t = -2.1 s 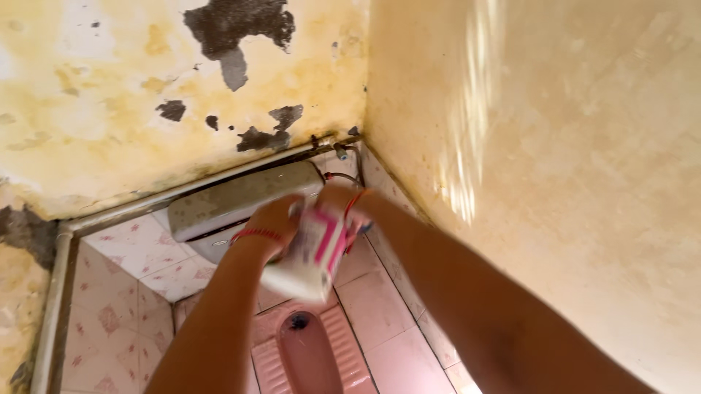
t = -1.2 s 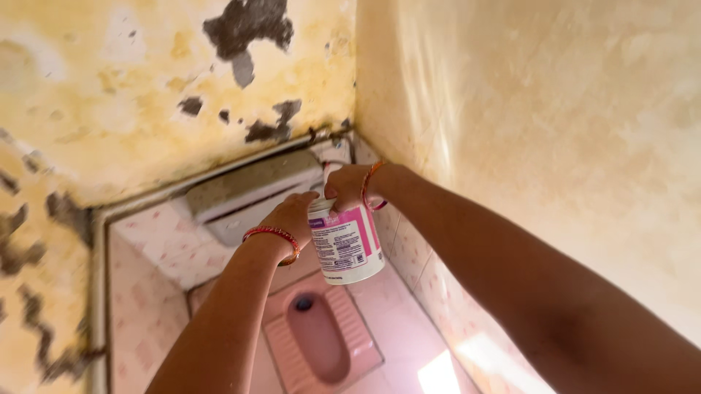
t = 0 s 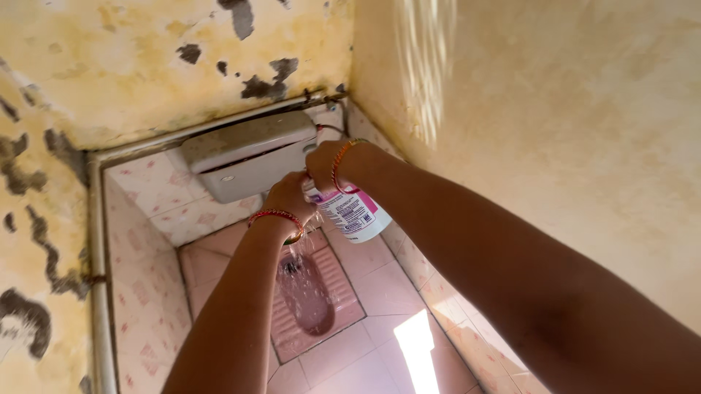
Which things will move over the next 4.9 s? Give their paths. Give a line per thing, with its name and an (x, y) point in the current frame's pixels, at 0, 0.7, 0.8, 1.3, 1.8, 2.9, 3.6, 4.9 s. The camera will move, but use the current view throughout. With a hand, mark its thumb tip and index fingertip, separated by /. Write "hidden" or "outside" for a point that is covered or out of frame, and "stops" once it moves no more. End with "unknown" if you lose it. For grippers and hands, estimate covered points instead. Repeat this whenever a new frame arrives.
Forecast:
white plastic tub with pink label: (350, 206) (298, 296) (292, 312) outside outside outside (264, 370) (270, 201)
left hand: (320, 207)/(313, 175) (278, 295)/(269, 282) (273, 309)/(264, 296) outside/(272, 392) outside outside outside/(265, 393) (257, 223)/(261, 221)
right hand: (321, 193)/(315, 184) (280, 296)/(278, 284) (274, 309)/(273, 297) (286, 392)/(288, 388) outside outside outside/(289, 386) (294, 232)/(290, 220)

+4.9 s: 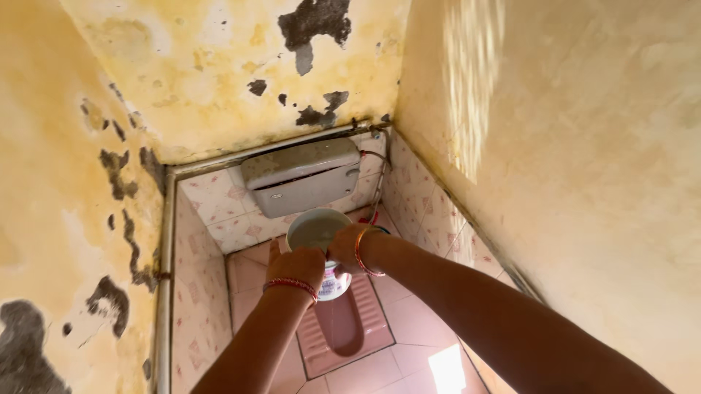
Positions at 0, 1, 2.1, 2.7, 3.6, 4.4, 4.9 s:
white plastic tub with pink label: (322, 252) (382, 193) (420, 148) (390, 144) (458, 159) (451, 176) (424, 181)
left hand: (312, 270)/(314, 268) (379, 199)/(376, 199) (402, 142)/(397, 128) (363, 135)/(359, 134) (441, 150)/(438, 148) (414, 169)/(417, 164) (381, 176)/(391, 174)
right hand: (340, 278)/(337, 267) (393, 209)/(394, 202) (418, 140)/(408, 134) (381, 135)/(371, 133) (458, 151)/(459, 146) (438, 159)/(434, 160) (417, 156)/(413, 153)

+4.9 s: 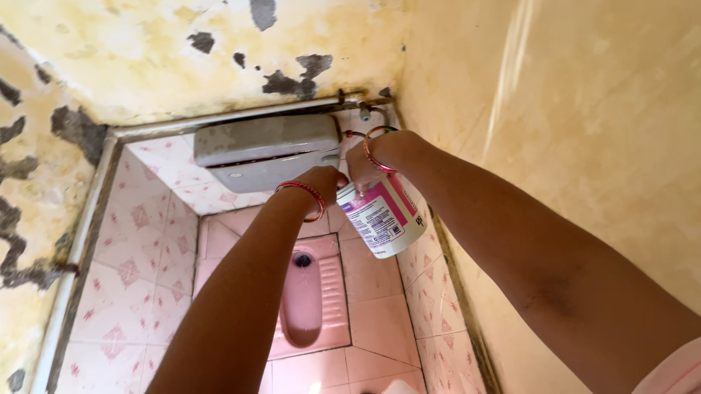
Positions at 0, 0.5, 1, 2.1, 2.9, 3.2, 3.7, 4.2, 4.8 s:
white plastic tub with pink label: (381, 213) (331, 235) (197, 259) outside outside outside outside outside outside
left hand: (330, 192)/(346, 191) (280, 234)/(279, 230) (159, 289)/(167, 279) outside outside outside outside outside outside
right hand: (374, 184)/(376, 174) (301, 230)/(304, 216) (158, 262)/(157, 256) outside outside outside outside outside outside

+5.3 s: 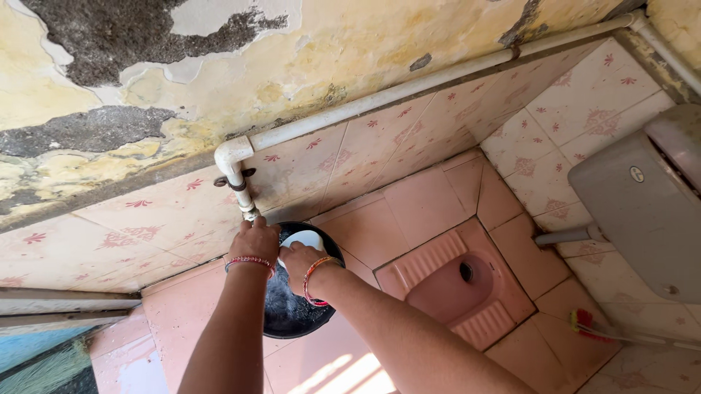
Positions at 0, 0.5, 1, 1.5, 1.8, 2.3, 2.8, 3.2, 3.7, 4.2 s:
white plastic tub with pink label: (300, 250) (290, 269) (337, 288) (337, 288) (337, 288) (337, 288) (337, 288) hidden hidden hidden
white tap knob: (254, 224) (251, 233) (261, 238) (273, 244) (273, 244) (273, 244) (273, 244) hidden hidden hidden
left hand: (272, 248)/(275, 235) (263, 262)/(265, 246) (316, 263)/(295, 232) (431, 233)/(387, 184) (543, 203)/(499, 124) (669, 173)/(626, 101) outside outside outside outside
right hand: (297, 275)/(286, 259) (309, 281)/(296, 259) (332, 266)/(321, 231) (437, 222)/(433, 160) (597, 199)/(597, 112) outside outside outside outside outside

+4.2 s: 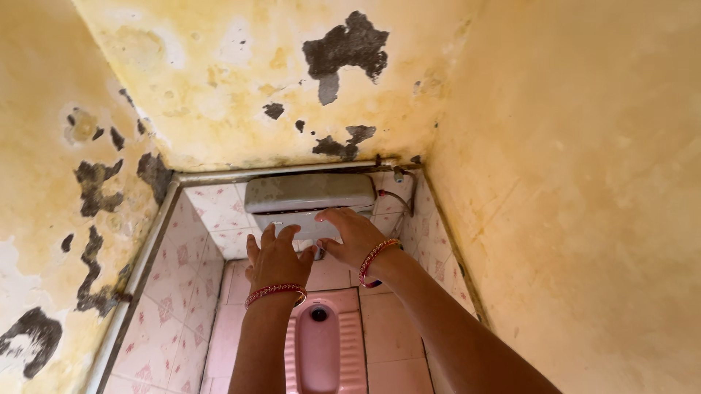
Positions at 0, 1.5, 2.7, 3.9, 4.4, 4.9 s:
toilet brush with red bristles: hidden hidden (407, 245) (401, 251) (362, 276) (264, 338)
left hand: (313, 252)/(296, 230) (415, 209)/(418, 201) (406, 243)/(406, 229) (396, 235)/(398, 226) (353, 236)/(347, 241) (229, 291)/(224, 299)
right hand: (321, 244)/(321, 220) (424, 207)/(421, 204) (393, 261)/(393, 241) (396, 248)/(395, 242) (349, 252)/(354, 243) (244, 304)/(245, 292)

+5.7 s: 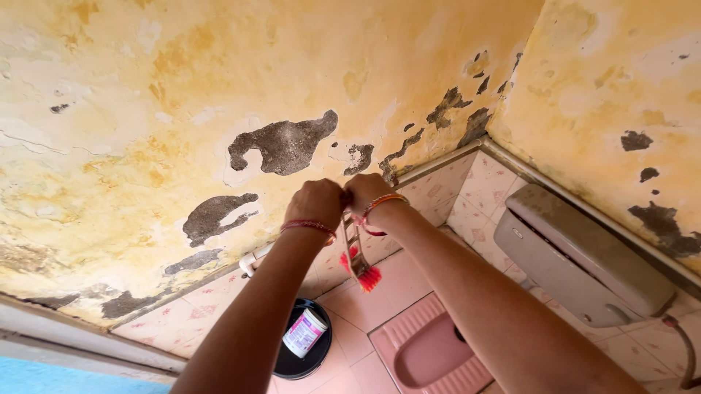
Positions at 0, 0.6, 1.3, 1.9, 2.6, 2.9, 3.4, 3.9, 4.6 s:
toilet brush with red bristles: (356, 254) (340, 267) (361, 262) (363, 256) (304, 259) (281, 259) (318, 286) (355, 325) outside
left hand: (348, 196)/(335, 205) (306, 214)/(308, 211) (335, 214)/(335, 211) (342, 206)/(344, 203) (294, 210)/(301, 210) (287, 215)/(294, 215) (334, 244)/(339, 242) (377, 287)/(381, 284) outside
right hand: (345, 199)/(354, 208) (327, 217)/(333, 214) (343, 214)/(345, 212) (348, 214)/(354, 209) (309, 220)/(314, 217) (303, 230)/(309, 226) (343, 256)/(351, 259) (383, 294)/(389, 303) outside

